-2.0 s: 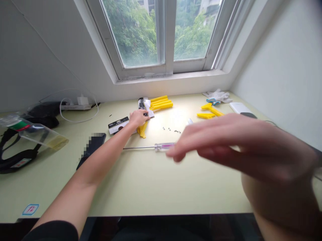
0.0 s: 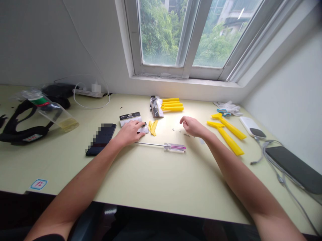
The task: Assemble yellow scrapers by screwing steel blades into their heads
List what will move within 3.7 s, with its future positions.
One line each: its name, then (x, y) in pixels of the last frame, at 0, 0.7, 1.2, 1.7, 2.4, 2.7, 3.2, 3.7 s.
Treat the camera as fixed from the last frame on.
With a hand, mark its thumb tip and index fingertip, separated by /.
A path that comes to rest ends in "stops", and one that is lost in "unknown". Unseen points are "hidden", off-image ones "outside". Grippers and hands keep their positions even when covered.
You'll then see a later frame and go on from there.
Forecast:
yellow plastic clamp plate: (154, 127) (154, 127) (155, 124) (162, 124) (160, 136) (162, 136) (165, 135) (170, 129)
steel scraper blade: (203, 129) (203, 129) (203, 129) (205, 133) (203, 131) (200, 123) (209, 117) (225, 133)
yellow scraper handle: (227, 137) (227, 137) (227, 137) (227, 137) (227, 137) (227, 137) (227, 137) (235, 140)
left hand: (144, 133)/(145, 125) (154, 132)/(153, 127) (155, 127)/(152, 127) (160, 126)/(162, 126) (161, 137)/(161, 134) (162, 137)/(160, 136) (166, 131)/(164, 130) (165, 127)/(164, 128)
right hand: (184, 124)/(180, 124) (185, 128)/(183, 129) (198, 122)/(196, 122) (200, 133)/(206, 134) (202, 133)/(203, 131) (198, 124)/(198, 120) (207, 118)/(207, 112) (221, 132)/(217, 125)

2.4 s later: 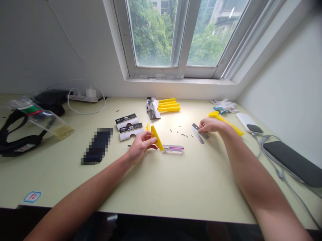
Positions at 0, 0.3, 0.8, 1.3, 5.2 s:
yellow plastic clamp plate: (157, 138) (159, 139) (162, 137) (167, 129) (167, 129)
steel scraper blade: (200, 131) (197, 123) (205, 116) (224, 131) (206, 136)
yellow scraper handle: (225, 136) (225, 136) (225, 136) (226, 138) (214, 144)
left hand: (158, 139)/(158, 136) (159, 139)/(158, 138) (163, 133)/(161, 132) (162, 128)/(161, 129) unknown
right hand: (201, 132)/(201, 130) (195, 124)/(195, 119) (203, 117)/(204, 111) (219, 130)/(215, 123) (204, 133)/(211, 125)

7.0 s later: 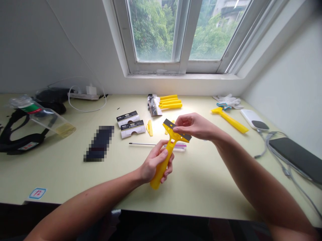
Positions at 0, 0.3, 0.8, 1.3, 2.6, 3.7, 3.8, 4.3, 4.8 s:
steel scraper blade: (177, 130) (177, 134) (168, 140) stops
yellow scraper handle: (164, 162) (162, 166) (157, 175) stops
left hand: (170, 150)/(173, 146) (168, 152)/(171, 148) (164, 141)/(166, 142) (164, 142)/(166, 142) (167, 141)/(167, 149) stops
right hand: (173, 131)/(177, 131) (171, 134)/(175, 135) (164, 140)/(168, 143) (169, 140)/(167, 143) (193, 135)/(191, 135) (169, 129)/(162, 127) (168, 129)/(163, 129) (171, 123)/(168, 124) (176, 126)/(172, 126)

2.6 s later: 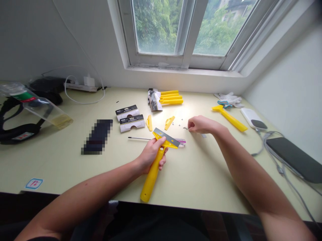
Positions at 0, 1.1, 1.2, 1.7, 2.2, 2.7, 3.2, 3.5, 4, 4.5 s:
yellow plastic clamp plate: (169, 123) (164, 126) (163, 125) (166, 119) (168, 120) (173, 119) (181, 124) (170, 134) (165, 140) (163, 139)
steel scraper blade: (167, 137) (167, 137) (166, 137) (167, 137) (166, 136) (165, 137) (167, 137) (161, 134) (165, 136) (165, 135)
left hand: (167, 136)/(167, 144) (167, 136)/(165, 144) (167, 136)/(165, 144) (167, 136)/(166, 143) (167, 135)/(166, 143) (167, 135)/(166, 143) (167, 135)/(167, 144) (161, 133)/(167, 146) (160, 133)/(166, 145) (169, 139)/(165, 143)
right hand: (193, 131)/(191, 131) (169, 125)/(162, 122) (168, 124)/(163, 124) (171, 119)/(169, 119) (177, 122)/(173, 122) (185, 118)/(183, 114) (179, 115)/(176, 112) (171, 129)/(166, 121) (166, 134)/(163, 134) (165, 135)/(164, 135)

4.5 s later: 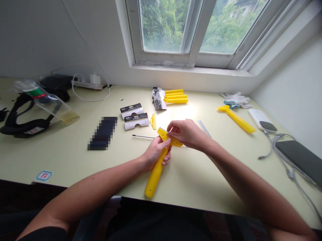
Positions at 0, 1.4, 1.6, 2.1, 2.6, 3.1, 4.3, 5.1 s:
yellow plastic clamp plate: (170, 137) (171, 137) (171, 137) (172, 138) (170, 136) (170, 137) (173, 143) (173, 142)
steel scraper blade: (170, 134) (173, 133) (173, 133) (172, 134) (171, 132) (172, 133) (176, 139) (174, 137)
left hand: (174, 138)/(170, 142) (174, 139)/(171, 143) (174, 139)/(171, 143) (174, 140)/(171, 144) (174, 136)/(170, 144) (172, 137)/(170, 142) (178, 143)/(173, 148) (176, 142)/(172, 146)
right hand: (170, 134)/(169, 134) (172, 131)/(174, 135) (172, 131)/(174, 136) (170, 135)/(173, 139) (194, 119)/(193, 121) (191, 120)/(187, 119) (167, 138)/(169, 132) (167, 136)/(165, 137)

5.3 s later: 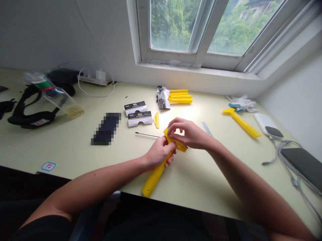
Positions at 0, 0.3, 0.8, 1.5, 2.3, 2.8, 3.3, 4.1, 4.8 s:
yellow plastic clamp plate: (176, 142) (175, 141) (176, 142) (180, 150) (179, 136) (177, 130) (166, 127) (165, 119) (167, 121)
steel scraper blade: (178, 137) (178, 138) (179, 138) (184, 147) (182, 133) (179, 128) (175, 123) (166, 115) (169, 116)
yellow scraper handle: (158, 170) (158, 170) (157, 171) (156, 174) (155, 162) (167, 137) (151, 150) stops
left hand: (179, 141)/(174, 147) (180, 140)/(175, 146) (181, 142)/(175, 148) (183, 148)/(178, 152) (179, 141)/(173, 125) (167, 139)/(176, 133) (169, 133)/(169, 121) (168, 129)/(167, 121) (173, 133)/(169, 124)
right hand: (171, 135)/(170, 137) (171, 135)/(171, 136) (170, 138)/(170, 128) (176, 140)/(173, 142) (178, 133)/(173, 120) (180, 124)/(176, 116) (194, 129)/(192, 128) (180, 124)/(176, 125) (175, 125)/(178, 121)

